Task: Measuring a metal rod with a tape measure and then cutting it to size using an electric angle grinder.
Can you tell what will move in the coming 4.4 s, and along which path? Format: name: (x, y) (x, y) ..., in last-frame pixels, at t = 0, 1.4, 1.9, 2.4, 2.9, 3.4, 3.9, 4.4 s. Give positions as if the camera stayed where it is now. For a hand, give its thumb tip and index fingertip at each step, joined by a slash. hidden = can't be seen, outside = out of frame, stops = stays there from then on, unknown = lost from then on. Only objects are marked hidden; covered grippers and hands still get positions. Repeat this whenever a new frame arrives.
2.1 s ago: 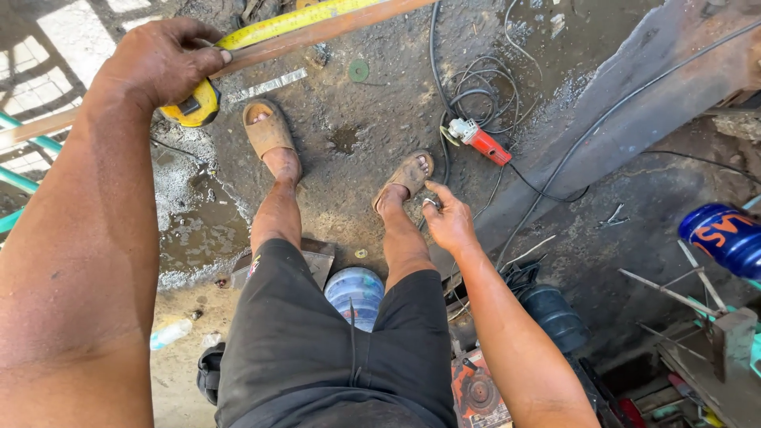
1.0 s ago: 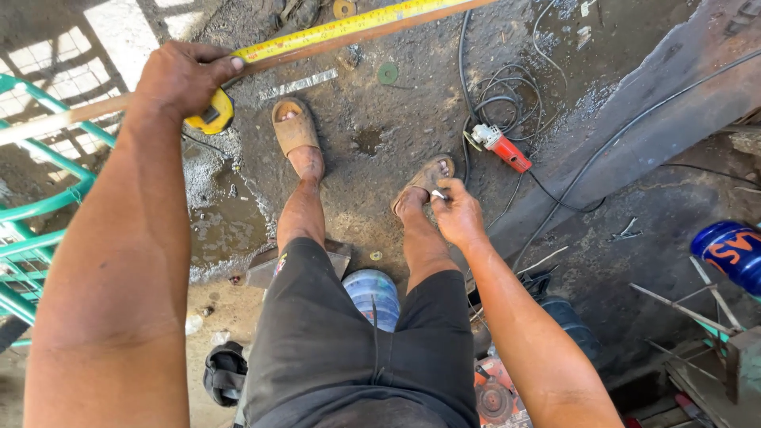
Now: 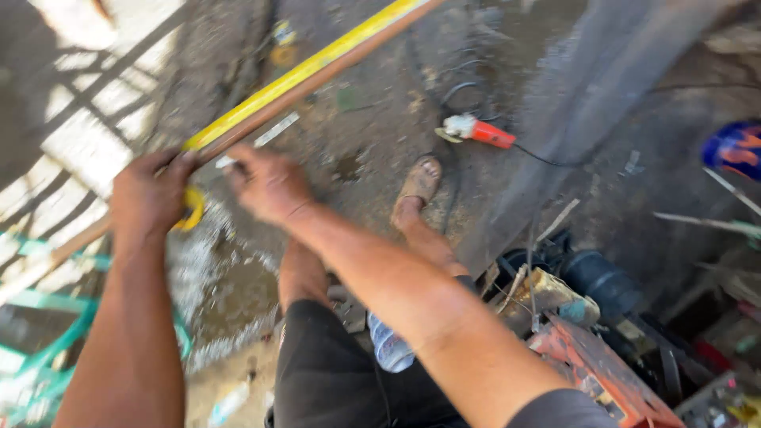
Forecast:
yellow tape measure: (190, 208) (191, 207) (186, 222) (183, 220) (205, 205) (207, 198) (205, 197) (189, 211)
long rusty metal rod: (250, 124) (267, 113) (271, 125) (292, 104) (285, 107) (247, 120) (245, 118) (248, 126)
small white chalk piece: (225, 162) (292, 141) (424, 209) (517, 197) (519, 192) (232, 168) (212, 142) hidden
left hand: (188, 156)/(184, 158) (189, 158)/(184, 160) (181, 164)/(173, 168) (170, 165)/(155, 183) (189, 160)/(172, 171) (195, 148)/(194, 143) (190, 145)/(194, 141) (187, 155)/(182, 154)
right hand: (226, 171)/(225, 157) (296, 158)/(290, 137) (422, 204)/(422, 197) (514, 199)/(511, 196) (515, 198)/(515, 191) (237, 179)/(236, 171) (219, 151)/(221, 147) (226, 179)/(231, 172)

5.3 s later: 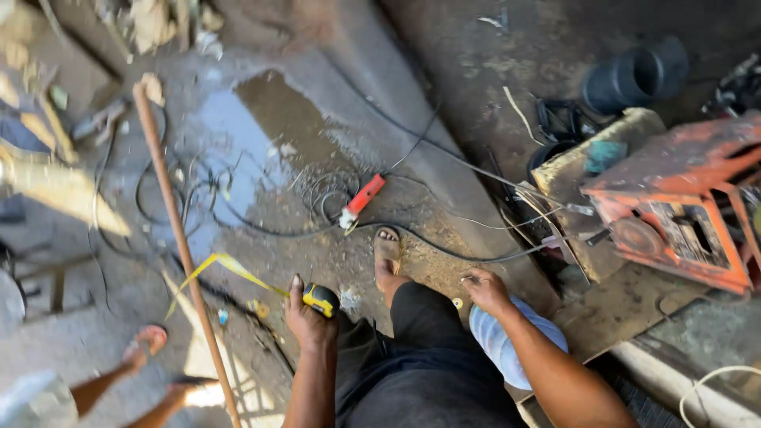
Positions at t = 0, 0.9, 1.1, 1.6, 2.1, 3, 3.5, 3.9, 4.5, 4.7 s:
yellow tape measure: (320, 301) (491, 62) outside outside outside hidden hidden hidden hidden hidden
small white chalk piece: hidden hidden (558, 166) (696, 107) outside hidden hidden hidden hidden hidden
left hand: (296, 279)/(296, 277) (514, 46)/(503, 55) outside outside outside (758, 27)/outside (601, 73)/(593, 85) (466, 163)/(459, 164) (461, 179)/(452, 187) (461, 187)/(452, 195)
right hand: (466, 280)/(461, 278) (491, 237)/(493, 241) (553, 163)/(555, 167) (621, 129)/(614, 138) outside outside (442, 31)/(431, 30) (434, 99)/(425, 95) (377, 182)/(360, 173) (379, 188)/(367, 181)

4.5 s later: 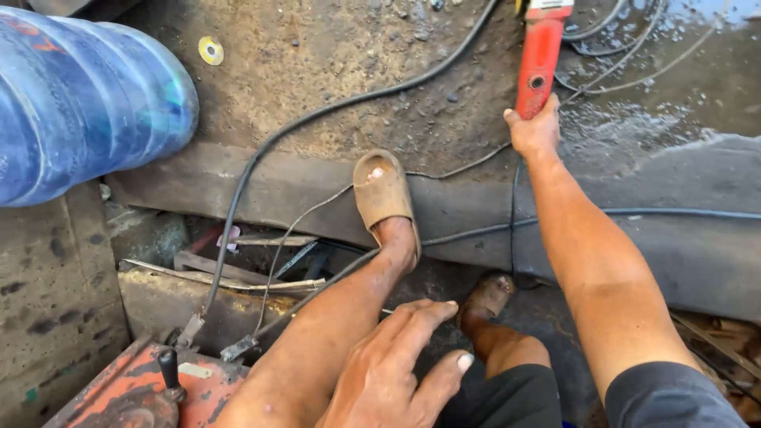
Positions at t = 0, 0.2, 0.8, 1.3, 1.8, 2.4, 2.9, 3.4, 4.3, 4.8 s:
red angle grinder: (541, 50) (533, 45) outside hidden hidden hidden hidden hidden hidden hidden
left hand: (461, 359)/(452, 305) (445, 347)/(435, 293) (375, 329)/(398, 290) unknown
right hand: (507, 110)/(547, 97) (500, 105)/(531, 96) outside unknown

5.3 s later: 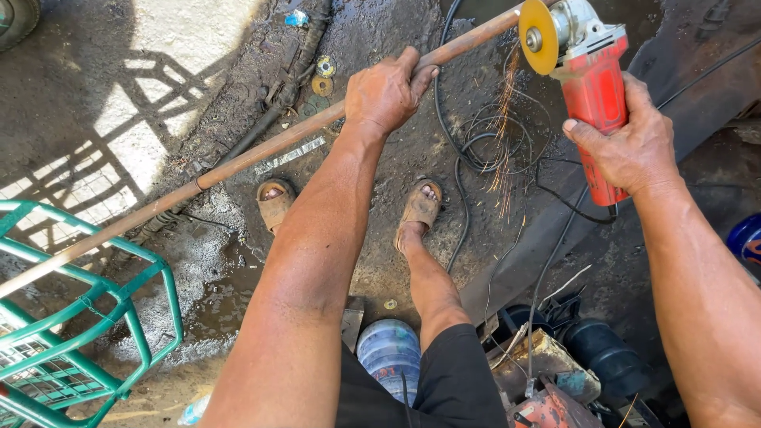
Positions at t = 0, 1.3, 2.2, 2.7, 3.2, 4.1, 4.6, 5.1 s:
red angle grinder: (592, 95) (598, 76) (600, 75) (596, 87) (601, 101) (604, 75) (601, 70) (604, 122)
left hand: (434, 69)/(410, 70) (436, 66)/(413, 72) (437, 66)/(414, 71) (436, 67)/(415, 73) (438, 80)/(418, 75) stops
right hand: (571, 125)/(610, 73) (577, 114)/(610, 64) (576, 110)/(612, 57) (574, 123)/(608, 76) (581, 136)/(615, 90) (580, 113)/(616, 66) (578, 111)/(614, 68) (586, 156)/(622, 115)

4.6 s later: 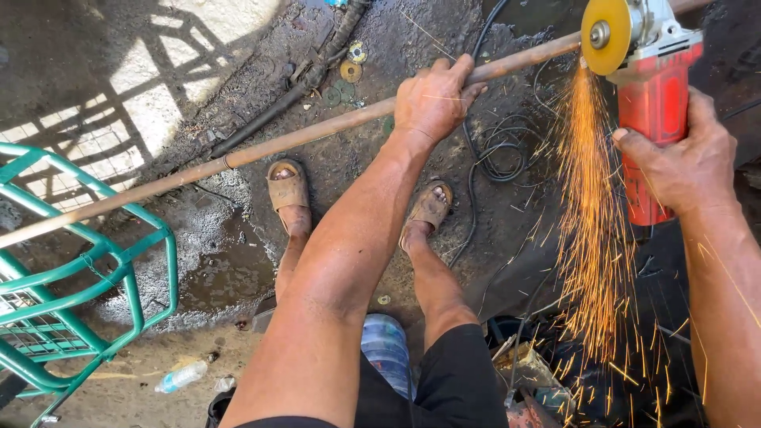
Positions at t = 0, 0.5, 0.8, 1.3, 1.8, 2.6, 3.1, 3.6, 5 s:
red angle grinder: (652, 97) (645, 150) (659, 136) (645, 127) (652, 103) (649, 108) (651, 152) (643, 127) (644, 140)
right hand: (621, 135)/(664, 97) (622, 181)/(664, 145) (630, 169)/(676, 129) (619, 158)/(660, 114) (623, 141)/(664, 99) (620, 142)/(661, 104) (622, 180)/(665, 146) (617, 159)/(659, 115) (618, 169)/(655, 135)

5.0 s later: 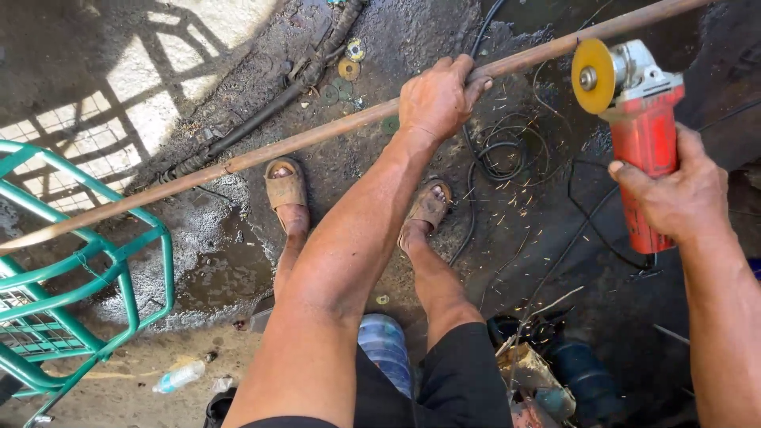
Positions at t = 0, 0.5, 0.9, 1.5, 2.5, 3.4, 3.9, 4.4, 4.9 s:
long rusty metal rod: (335, 127) (337, 130) (340, 130) (337, 131) (336, 131) (335, 131) (338, 133) (361, 127) (361, 127)
red angle grinder: (642, 138) (642, 133) (643, 126) (646, 124) (648, 117) (640, 121) (626, 182) (544, 281) (521, 383)
left hand: (489, 81)/(467, 81) (489, 86)/(469, 76) (487, 87)/(468, 77) (487, 87)/(466, 80) (482, 91)/(465, 79) (479, 96)/(464, 84) (470, 92)/(458, 87) (471, 235)/(482, 214) (434, 411)/(481, 411)
right hand: (616, 167)/(654, 133) (615, 166)/(659, 123) (617, 161)/(659, 114) (620, 154)/(658, 115) (623, 152)/(666, 105) (617, 156)/(654, 113) (604, 207)/(643, 174) (533, 278)/(538, 276) (525, 381)/(504, 366)

